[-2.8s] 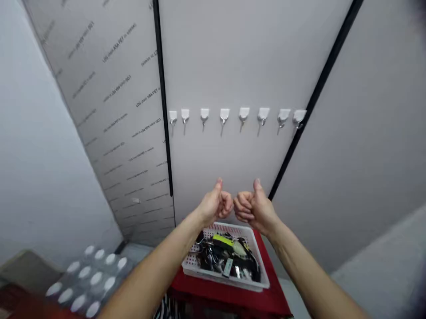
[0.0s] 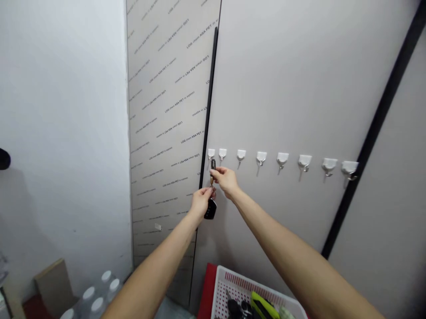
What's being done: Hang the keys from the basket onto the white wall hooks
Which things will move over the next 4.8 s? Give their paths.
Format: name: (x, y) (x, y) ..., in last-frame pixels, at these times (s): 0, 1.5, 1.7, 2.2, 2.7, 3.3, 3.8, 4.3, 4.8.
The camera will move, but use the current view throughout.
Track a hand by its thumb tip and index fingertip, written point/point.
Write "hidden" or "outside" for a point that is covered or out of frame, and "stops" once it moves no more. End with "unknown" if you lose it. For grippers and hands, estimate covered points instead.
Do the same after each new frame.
black car key fob with leather strap: (211, 193) (208, 185) stops
keychain with neon tag and figurine: (266, 307) (266, 306) (267, 306) (264, 304) (250, 306) (247, 299) (253, 294) (255, 297) (257, 303)
left hand: (214, 188)/(216, 193) (250, 286)/(255, 284) (257, 313)/(262, 309) outside/(262, 306) (250, 293)/(251, 292) (244, 285)/(246, 286) (248, 294)/(243, 284) (262, 300)/(260, 293) (264, 302)/(264, 281)
right hand: (210, 171)/(211, 171) outside/(277, 313) outside/(276, 317) (276, 314)/(272, 310) (261, 300)/(255, 286) outside (272, 297)/(270, 307) (265, 290)/(260, 289) (273, 296)/(269, 294)

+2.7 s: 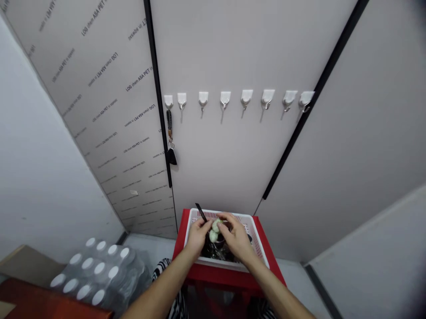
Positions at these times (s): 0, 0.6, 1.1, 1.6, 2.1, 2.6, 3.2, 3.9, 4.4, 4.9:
keychain with neon tag and figurine: (214, 229) (213, 225) (217, 221) (217, 223) (218, 226) (214, 226) (215, 208) (181, 166) (183, 158) (183, 153)
left hand: (214, 221)/(215, 220) (208, 217)/(211, 217) (212, 222)/(210, 216) (222, 223)/(220, 219) (222, 225)/(224, 210) (221, 218)/(225, 215) (216, 199)/(219, 193) (177, 146)/(181, 143) (180, 138)/(185, 139) (176, 151)/(178, 144)
right hand: (221, 223)/(217, 216) (223, 239)/(220, 237) (229, 219)/(227, 226) (223, 216)/(220, 217) (228, 219)/(226, 218) (223, 211)/(220, 203) (203, 175)/(202, 174) (177, 117)/(182, 114) (175, 110)/(179, 109) (196, 156)/(196, 156)

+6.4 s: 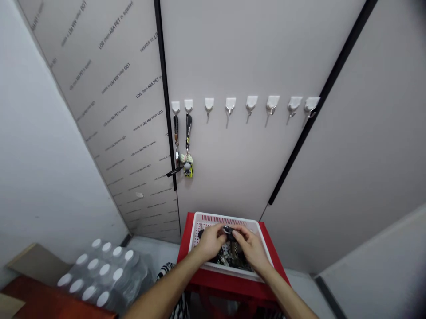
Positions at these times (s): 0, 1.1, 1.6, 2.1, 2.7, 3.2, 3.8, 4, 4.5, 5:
black keys on silver clip: (228, 233) (227, 224) (217, 181) (209, 134) (206, 139) stops
larger key bunch on silver clip: hidden hidden hidden hidden hidden hidden hidden (216, 246) (223, 240) (228, 233)
left hand: (224, 237)/(230, 225) (227, 228)/(226, 224) (216, 179)/(216, 178) unknown
right hand: (234, 232)/(230, 228) (227, 221)/(221, 217) (212, 165)/(208, 165) (205, 118)/(205, 121) (216, 184)/(212, 183) (219, 242)/(213, 237) (219, 244)/(216, 245) (216, 255)/(214, 250) (228, 233)/(223, 231) (234, 227)/(229, 224)

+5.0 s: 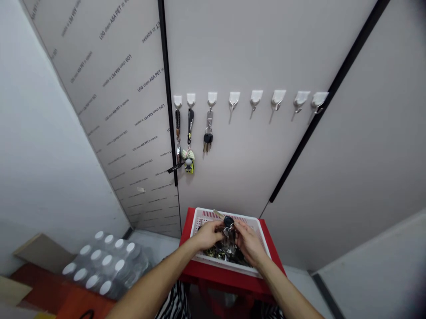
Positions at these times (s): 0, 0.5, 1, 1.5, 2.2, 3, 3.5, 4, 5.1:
larger key bunch on silver clip: (228, 229) (231, 227) (227, 226) (230, 145) (227, 138) stops
black-headed keys on ring: hidden hidden hidden hidden hidden hidden (223, 231) (229, 219) (235, 174)
left hand: (223, 238)/(231, 228) (223, 221)/(226, 220) (228, 211)/(230, 208) (225, 149)/(227, 146) (221, 161)/(220, 156) (213, 229)/(217, 232) (223, 224)/(224, 226) (232, 220)/(233, 214) (233, 176)/(234, 167)
right hand: (234, 222)/(228, 219) (241, 219)/(237, 223) (227, 218)/(223, 216) (230, 124)/(228, 129) (232, 135)/(231, 134) (219, 243)/(218, 237) (225, 228)/(223, 229) (233, 211)/(231, 215) (243, 173)/(241, 176)

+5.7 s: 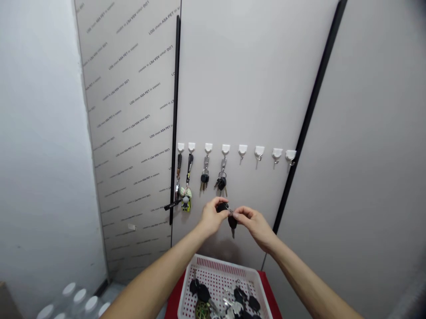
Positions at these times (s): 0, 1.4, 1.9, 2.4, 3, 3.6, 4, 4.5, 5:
black-headed keys on ring: (229, 215) (239, 172) stops
black-headed keys on ring: hidden hidden (208, 294) (218, 286) (232, 283) (228, 280) (233, 274) (241, 256) (256, 168)
left hand: (229, 213)/(229, 203) (222, 223)/(222, 214) (202, 300)/(208, 291) (220, 294)/(222, 280) (225, 289)/(226, 284) (222, 274)/(226, 276) (227, 262)/(233, 264) (243, 249)/(244, 243) (253, 194)/(253, 189)
right hand: (233, 215)/(232, 216) (244, 166)/(243, 163) (227, 303)/(221, 302) (219, 299)/(216, 284) (236, 278)/(237, 281) (240, 278)/(240, 272) (239, 270)/(232, 269) (245, 242)/(243, 250) (261, 159)/(262, 161)

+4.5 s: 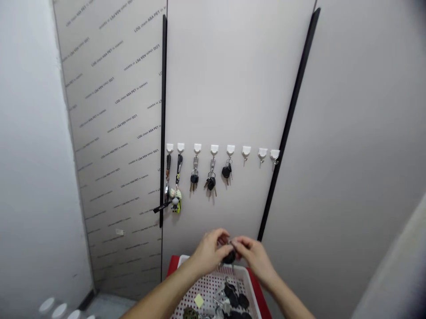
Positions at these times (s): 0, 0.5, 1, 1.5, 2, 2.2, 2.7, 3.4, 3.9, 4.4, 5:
black-headed keys on ring: (229, 254) (243, 168) (245, 171) stops
black keys on small clasp: hidden hidden hidden hidden (225, 294) (223, 289) (229, 297) (234, 262) (260, 174) (259, 178) (259, 178)
left hand: (230, 247)/(231, 241) (239, 193)/(239, 187) (223, 227)/(225, 223) (214, 307)/(220, 297) (213, 301)/(218, 293) (215, 288)/(217, 280) (224, 289)/(228, 288) (232, 254)/(234, 253) unknown
right hand: (232, 240)/(230, 247) (247, 158)/(248, 160) (250, 179)/(249, 175) (235, 310)/(228, 295) (231, 290)/(230, 295) (231, 287)/(231, 292) (234, 286)/(233, 290) (240, 246)/(238, 252) (265, 160)/(266, 165) (268, 177)/(265, 173) outside/(223, 312)

